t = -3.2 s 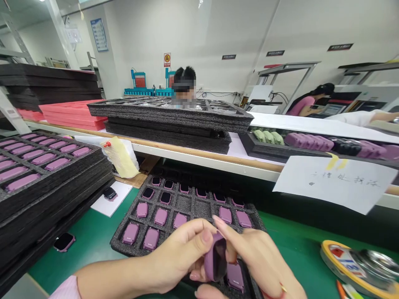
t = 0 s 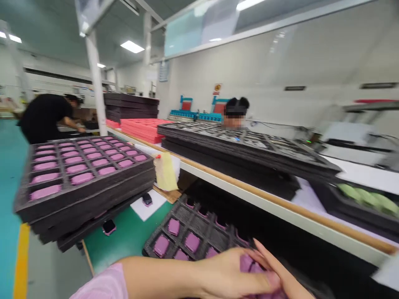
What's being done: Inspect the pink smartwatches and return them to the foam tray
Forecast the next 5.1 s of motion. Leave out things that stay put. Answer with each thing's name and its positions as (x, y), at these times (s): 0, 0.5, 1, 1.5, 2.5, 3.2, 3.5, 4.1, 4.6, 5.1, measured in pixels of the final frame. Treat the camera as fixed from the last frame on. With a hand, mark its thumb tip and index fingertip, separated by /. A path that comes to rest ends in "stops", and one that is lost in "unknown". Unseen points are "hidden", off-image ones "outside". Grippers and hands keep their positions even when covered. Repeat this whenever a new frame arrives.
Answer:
pink smartwatch: (276, 287) outside outside outside outside outside outside outside outside outside
pink smartwatch: (265, 277) outside outside outside outside outside outside outside outside outside
pink smartwatch: (256, 269) outside outside outside outside outside outside outside outside outside
pink smartwatch: (246, 264) (266, 297) (266, 296) outside outside outside (271, 295) (258, 294) outside outside
left hand: (270, 260)/(275, 287) (282, 265)/(310, 293) outside outside outside outside outside outside outside outside

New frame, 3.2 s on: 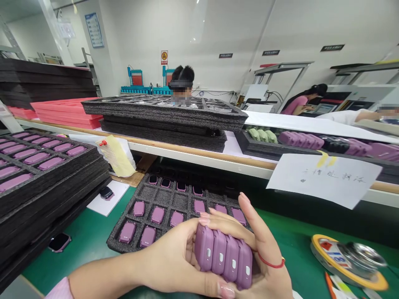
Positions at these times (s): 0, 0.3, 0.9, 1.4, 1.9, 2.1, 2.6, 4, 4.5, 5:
pink smartwatch: (244, 265) (245, 265) (233, 270) (230, 267) (235, 262) (242, 262) (218, 246) (215, 255) (219, 214) (198, 208)
pink smartwatch: (231, 258) (232, 259) (220, 258) (216, 262) (223, 260) (228, 256) (204, 241) (201, 238) (186, 211) (161, 192)
pink smartwatch: (219, 252) (219, 252) (208, 252) (203, 261) (211, 262) (215, 252) (196, 234) (194, 232) (178, 207) (157, 205)
pink smartwatch: (205, 248) (204, 243) (196, 247) (191, 259) (200, 266) (203, 248) (188, 229) (188, 230) (169, 207) (155, 211)
left hand: outside/(247, 253) (226, 251)/(234, 239) (230, 286)/(227, 231) outside/(232, 242) outside/(247, 244) outside/(214, 198) (210, 230)/(228, 236) (207, 238)/(216, 231) (190, 199)/(190, 198) (157, 175)/(174, 179)
right hand: (208, 267)/(239, 198) (203, 257)/(241, 198) (205, 264)/(239, 210) (282, 267)/(249, 190) (198, 288)/(204, 198) (200, 260)/(228, 191) (217, 254)/(223, 252) (204, 273)/(208, 227) (213, 217)/(213, 196) (184, 189)/(183, 184)

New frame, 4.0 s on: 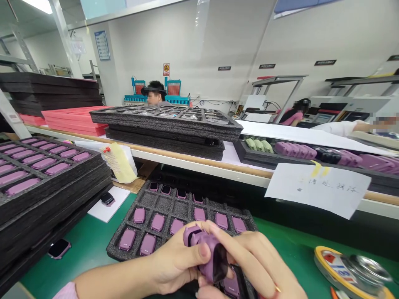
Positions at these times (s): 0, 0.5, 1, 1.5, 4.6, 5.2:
pink smartwatch: (214, 261) (217, 221) (192, 213) (178, 208) stops
pink smartwatch: (201, 243) (188, 216) (165, 198) (205, 241) hidden (162, 203)
pink smartwatch: (194, 238) (177, 214) (155, 211) (188, 241) (149, 195) (198, 239)
pink smartwatch: (188, 235) (170, 212) (156, 217) (183, 243) (150, 209) (184, 246)
left hand: (206, 243)/(216, 237) (190, 205)/(190, 204) (159, 182)/(175, 186) (199, 211)/(210, 232) (150, 179)/(162, 183) (200, 214)/(208, 233)
right hand: (204, 278)/(207, 232) (212, 224)/(212, 202) (184, 196)/(184, 191) (198, 255)/(205, 252) (167, 186)/(168, 184) (206, 243)/(209, 246)

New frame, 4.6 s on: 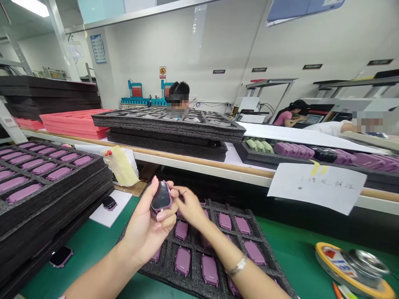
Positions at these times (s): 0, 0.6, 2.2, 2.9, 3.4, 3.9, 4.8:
pink smartwatch: (161, 198) (213, 242) (218, 253) (210, 220) (149, 202) stops
pink smartwatch: (158, 212) (199, 247) (202, 258) (193, 238) (198, 265) (208, 252) (224, 246)
left hand: (157, 181)/(171, 186) (212, 216)/(219, 235) (208, 223)/(227, 252) (205, 209)/(204, 226) (199, 219)/(224, 275) (207, 213)/(230, 245) (210, 213)/(236, 243)
right hand: (172, 188)/(172, 186) (218, 244)/(222, 248) unknown

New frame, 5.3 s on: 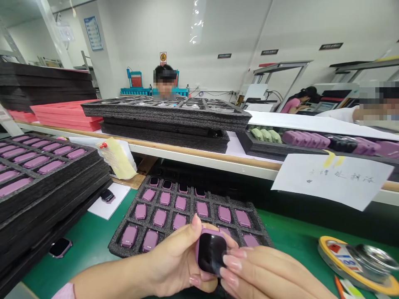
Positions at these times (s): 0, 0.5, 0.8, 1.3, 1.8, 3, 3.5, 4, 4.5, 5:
pink smartwatch: (211, 252) (213, 264) (214, 256) (240, 198) hidden (240, 202) stops
stack of pink smartwatches: hidden hidden hidden hidden hidden (196, 189) (238, 232) (218, 251) (236, 266) (229, 265)
left hand: (203, 211)/(230, 251) (211, 230)/(219, 246) (203, 212)/(219, 244) outside (175, 195)/(173, 191) (174, 184)/(172, 181) (209, 202)/(207, 210) (215, 215)/(236, 244) (214, 223)/(236, 242) (252, 295)/(249, 251)

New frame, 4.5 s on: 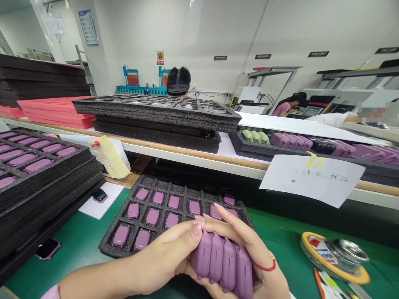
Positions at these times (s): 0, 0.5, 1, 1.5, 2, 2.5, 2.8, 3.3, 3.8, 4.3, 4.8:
stack of pink smartwatches: (221, 262) (215, 261) (215, 264) (207, 259) (212, 271) (220, 257) (221, 257) (216, 259) (207, 256) (207, 266) (210, 269)
left hand: (202, 221)/(223, 239) (234, 288)/(234, 247) outside/(242, 260) outside/(234, 244) outside/(240, 269) outside/(222, 218) (227, 267)/(236, 241) (224, 269)/(223, 234) (234, 295)/(220, 236) outside/(229, 243) (230, 298)/(237, 250)
right hand: (197, 265)/(218, 206) (197, 265)/(217, 206) (201, 279)/(220, 204) (206, 294)/(219, 213) (199, 292)/(196, 201) (199, 266)/(221, 200) (201, 258)/(221, 200) (198, 257)/(218, 201) (196, 260)/(220, 211) (230, 281)/(237, 204) (232, 258)/(199, 201)

